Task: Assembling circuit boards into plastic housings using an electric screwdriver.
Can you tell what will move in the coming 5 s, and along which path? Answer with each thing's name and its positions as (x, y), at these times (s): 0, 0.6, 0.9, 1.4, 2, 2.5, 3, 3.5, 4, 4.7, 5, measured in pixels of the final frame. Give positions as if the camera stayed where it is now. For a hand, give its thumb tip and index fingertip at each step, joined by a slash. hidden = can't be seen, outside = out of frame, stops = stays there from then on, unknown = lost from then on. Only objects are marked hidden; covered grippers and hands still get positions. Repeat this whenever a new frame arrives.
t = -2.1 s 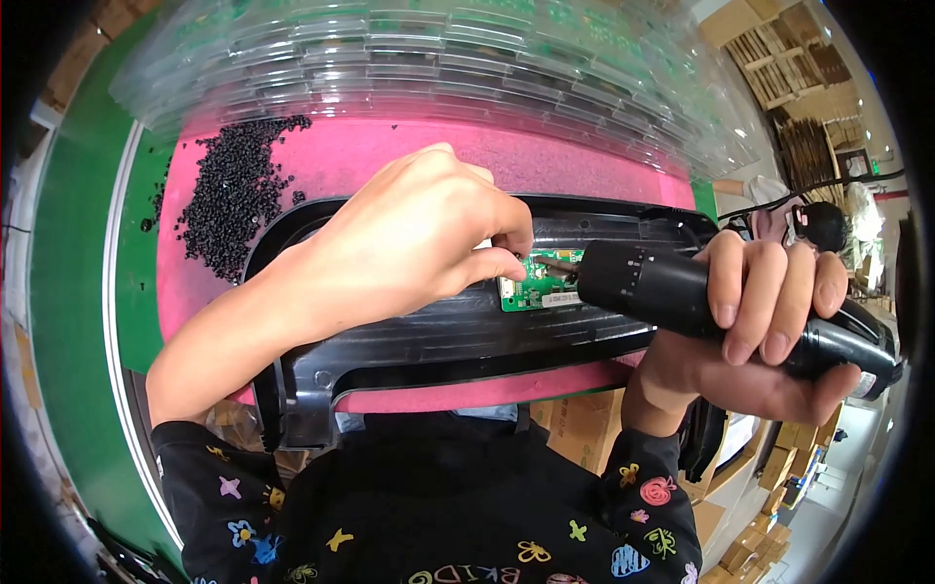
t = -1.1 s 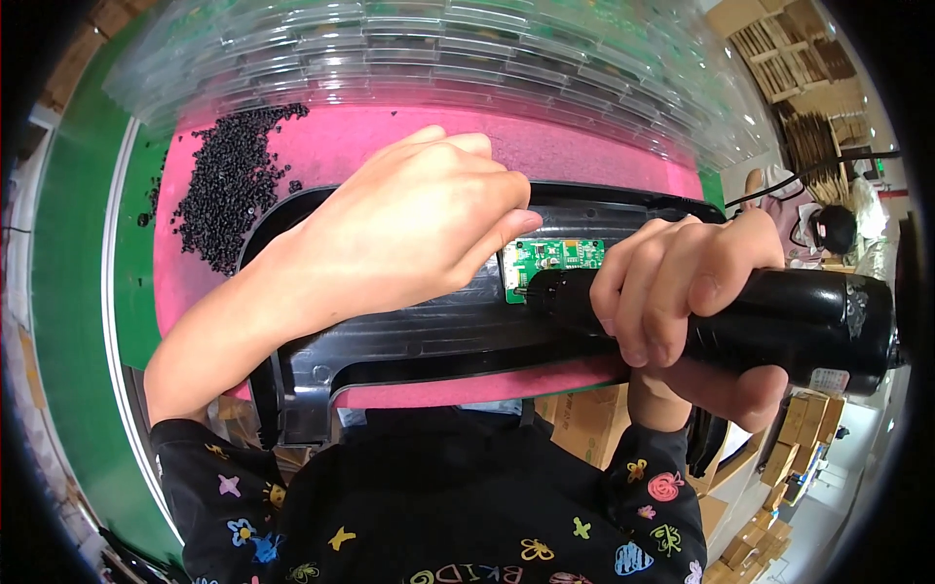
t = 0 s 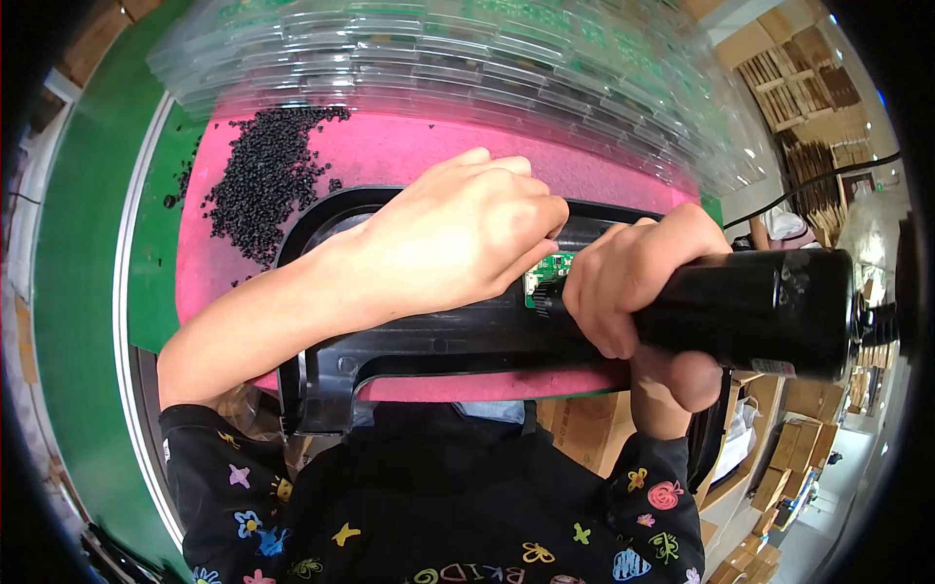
black electric screwdriver: (709, 310) (736, 328) (742, 333) (767, 323) (751, 295) (750, 291) (721, 191) (697, 198) stops
black plastic housing: (504, 314) (518, 306) (518, 306) (518, 306) (528, 299) (527, 298) (524, 305) (533, 240) (532, 262) (531, 287) (533, 311)
green circuit board: (551, 274) (551, 274) (551, 274) (551, 274) (551, 274) (551, 274) (551, 274) (551, 274) (570, 290) (590, 307) (600, 330)
left hand: (538, 251)/(537, 231) (547, 286)/(547, 256) (546, 284)/(546, 259) (558, 245)/(573, 241) (538, 222)/(554, 226) (538, 215)/(554, 219) (540, 234)/(548, 228) (519, 157)/(526, 155) (496, 239)/(532, 198) (437, 221)/(450, 191) (353, 274)/(350, 242)
right hand: (662, 397)/(633, 278) (829, 437)/(833, 335) (831, 441)/(839, 354) (830, 406)/(805, 297) (808, 316)/(757, 253) (795, 330)/(737, 250) (783, 209)/(763, 199) unknown

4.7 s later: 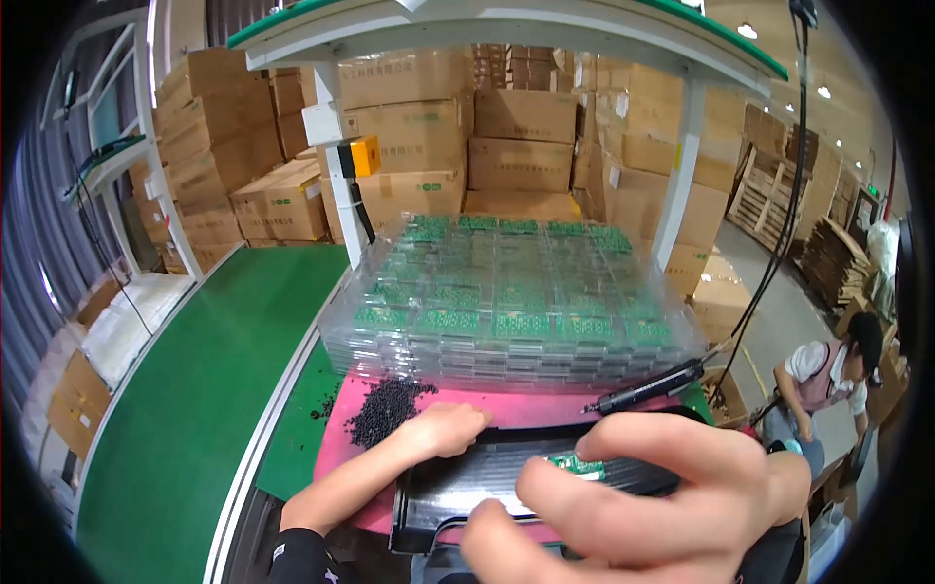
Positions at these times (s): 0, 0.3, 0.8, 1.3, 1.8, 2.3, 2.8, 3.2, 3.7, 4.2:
black plastic housing: (541, 474) (528, 473) (193, 403) (175, 441) (163, 471) stops
green circuit board: (570, 467) (547, 458) (180, 380) (159, 435) (149, 472) stops
black plastic housing: hidden hidden (767, 503) (722, 502) (776, 423) (538, 468) (518, 474) (520, 473) (529, 468) (529, 468)
green circuit board: hidden hidden hidden hidden hidden hidden (401, 236) (400, 210) (540, 359) (553, 444)
left hand: (473, 444)/(478, 427) (428, 459)/(426, 443) (225, 499)/(210, 469) (159, 462)/(153, 452) (330, 447)/(286, 363) (491, 430)/(483, 405) (479, 443)/(477, 435) (480, 445)/(474, 438) (511, 410)/(505, 357) (522, 470)/(521, 436)
right hand: (698, 583)/(703, 582) (731, 561)/(743, 553) (783, 407)/(804, 386) (693, 517)/(713, 504) (752, 466)/(763, 449) (531, 488)/(545, 472) (413, 246)/(408, 219) (403, 220)/(424, 179) (537, 381)/(557, 303) (586, 461)/(586, 421)

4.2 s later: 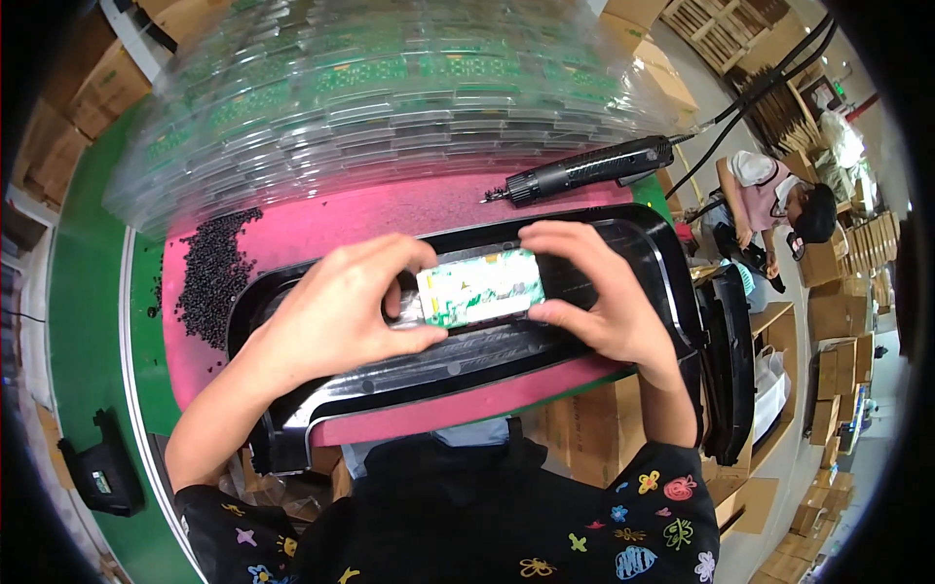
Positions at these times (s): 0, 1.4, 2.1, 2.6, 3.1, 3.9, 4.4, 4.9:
black electric screwdriver: (587, 169) (582, 146) (564, 174) (580, 204) (581, 229) (572, 250) (613, 185) (620, 186)
left hand: (432, 334)/(424, 272) (424, 298)/(402, 299) (417, 282)/(407, 238) (414, 283)/(417, 255) (414, 325)/(420, 319) (429, 312)/(427, 291) (425, 350)/(430, 325) (421, 354)/(418, 335)
right hand: (536, 314)/(534, 246) (632, 124)/(697, 87) (691, 126)/(662, 92) (725, 180)/(704, 149) (750, 218)/(738, 172) (738, 363)/(736, 272) (641, 203)/(623, 165) (611, 206)/(602, 168)

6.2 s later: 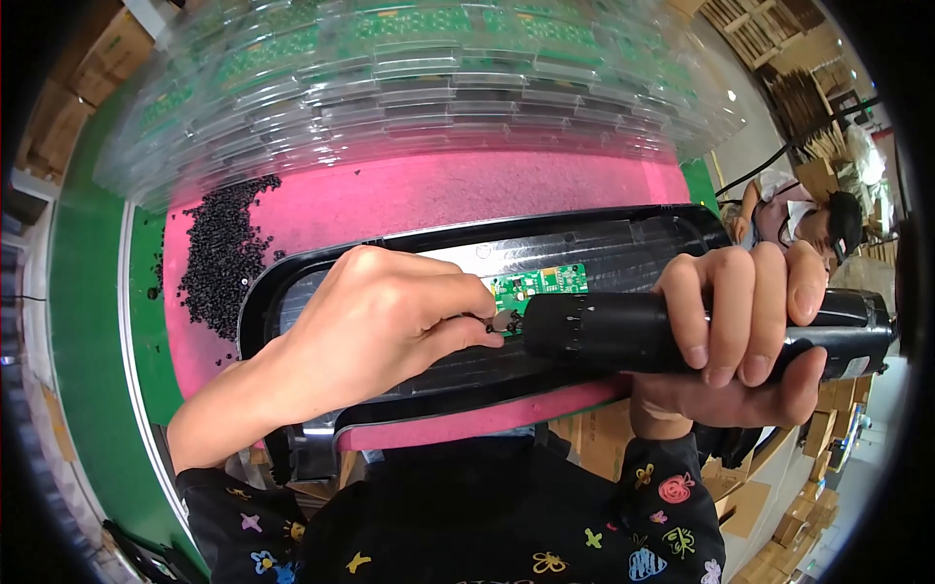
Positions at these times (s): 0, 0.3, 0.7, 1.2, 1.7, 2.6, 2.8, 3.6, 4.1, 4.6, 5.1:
black electric screwdriver: (701, 331) (696, 330) (702, 320) (695, 278) (745, 304) (735, 314) (727, 358) (698, 262) (684, 223) (683, 221) (715, 350)
left hand: (478, 337)/(475, 314) (469, 331)/(463, 303) (454, 299)/(456, 283) (464, 331)/(458, 316) (456, 327)/(456, 309) (467, 311)/(470, 296) (478, 321)/(479, 303) (454, 269)/(450, 259) (463, 282)/(438, 264) (463, 289)/(452, 270) (484, 333)/(492, 311)
right hand: (817, 373)/(813, 302) (800, 395)/(799, 297) (773, 399)/(771, 280) (684, 289)/(684, 203) (765, 316)/(758, 251) (767, 346)/(749, 266) (840, 451)/(850, 355) (692, 284)/(655, 195) (601, 236)/(589, 168) (611, 243)/(590, 180) (815, 455)/(812, 325)

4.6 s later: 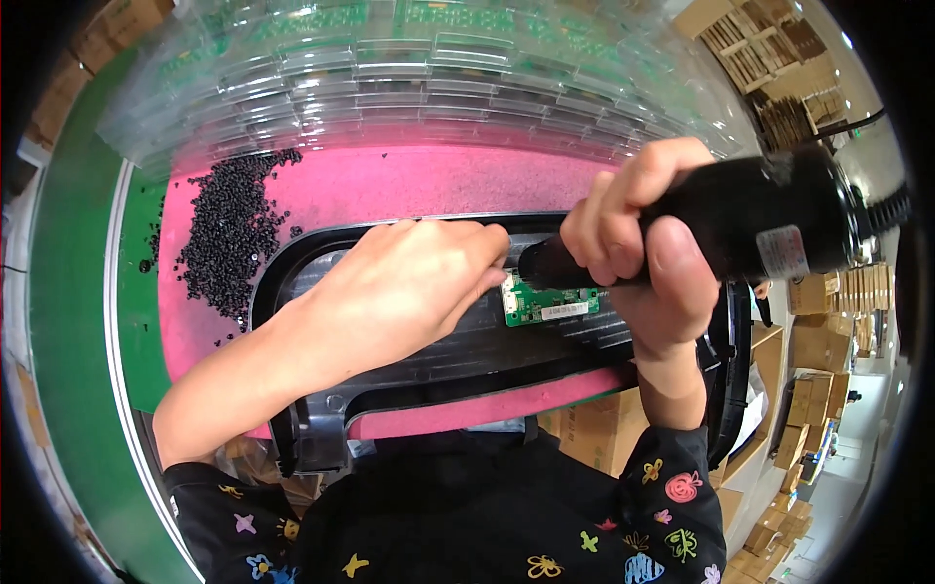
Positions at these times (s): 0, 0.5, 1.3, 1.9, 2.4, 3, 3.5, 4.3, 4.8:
black electric screwdriver: (694, 228) (731, 336) (689, 335) (682, 226) (698, 265) (697, 325) (646, 165) stops
black plastic housing: (497, 328) (509, 330) (480, 336) (517, 322) (504, 323) (488, 325) (522, 314) (35, 330) (63, 384)
green circuit board: (551, 296) (551, 296) (551, 296) (551, 296) (551, 296) (551, 296) (568, 298) (124, 403) (64, 409)
black plastic housing: hidden hidden hidden hidden hidden hidden hidden (697, 363) (792, 329)
left hand: (488, 277)/(478, 258) (513, 319)/(522, 298) (489, 283)/(500, 266) (473, 209)/(483, 186) (464, 242)/(471, 202) (456, 248)/(459, 209) (369, 238)/(362, 207) (45, 340)/(42, 314) (65, 422)/(67, 406)
right hand: (676, 231)/(645, 181) (824, 397)/(814, 300) (605, 431)/(620, 341) (736, 172)/(710, 172) (694, 263)/(672, 220) (632, 442)/(620, 344) (747, 229)/(734, 186) (703, 375)/(714, 373) (769, 377)/(780, 376)

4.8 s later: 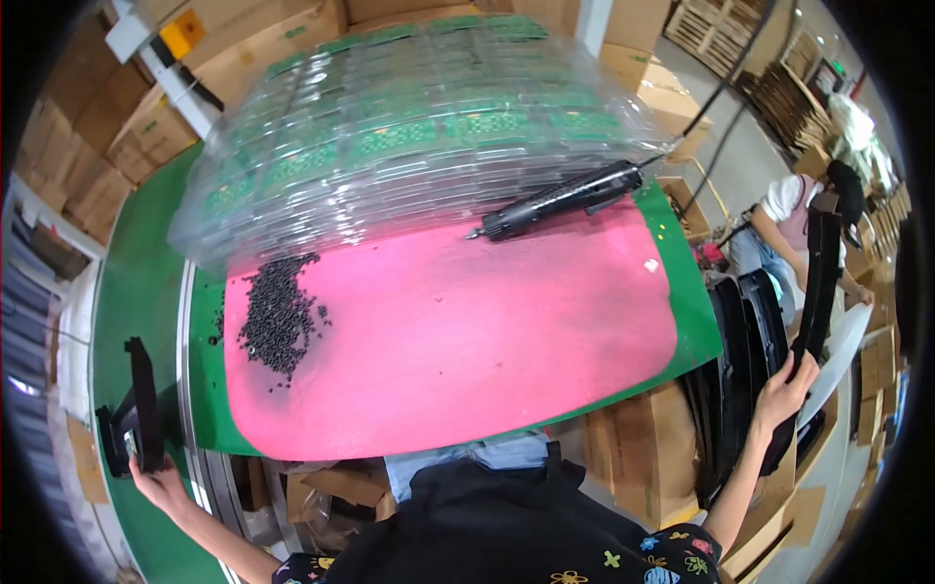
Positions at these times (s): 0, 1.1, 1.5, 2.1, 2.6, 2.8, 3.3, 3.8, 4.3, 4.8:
black plastic housing: (131, 423) (137, 452) stops
green circuit board: (130, 442) (134, 465) stops
black plastic housing: (815, 299) (522, 369) (504, 376) (497, 362) (497, 362) (497, 362) (497, 362) (478, 351) (467, 351) (467, 351)
green circuit board: hidden (531, 30) (521, 38) (459, 152) (508, 302) (504, 330) stops
left hand: (129, 452)/(133, 441) (391, 318)/(391, 307) (369, 330)/(377, 314) (408, 284)/(381, 199) (460, 346)/(454, 291) (466, 366)/(460, 316) (467, 366)/(463, 314) (364, 270)/(356, 247) (305, 307)/(305, 292) (345, 284)/(346, 271)
right hand: (792, 355)/(804, 350) (566, 37)/(546, 9) (553, 45)/(516, 14) (453, 184)/(459, 56) (550, 316)/(544, 252) (552, 344)/(540, 289) (552, 346)/(537, 290) (624, 270)/(628, 222) (596, 168)/(632, 122) (602, 127)/(544, 123)

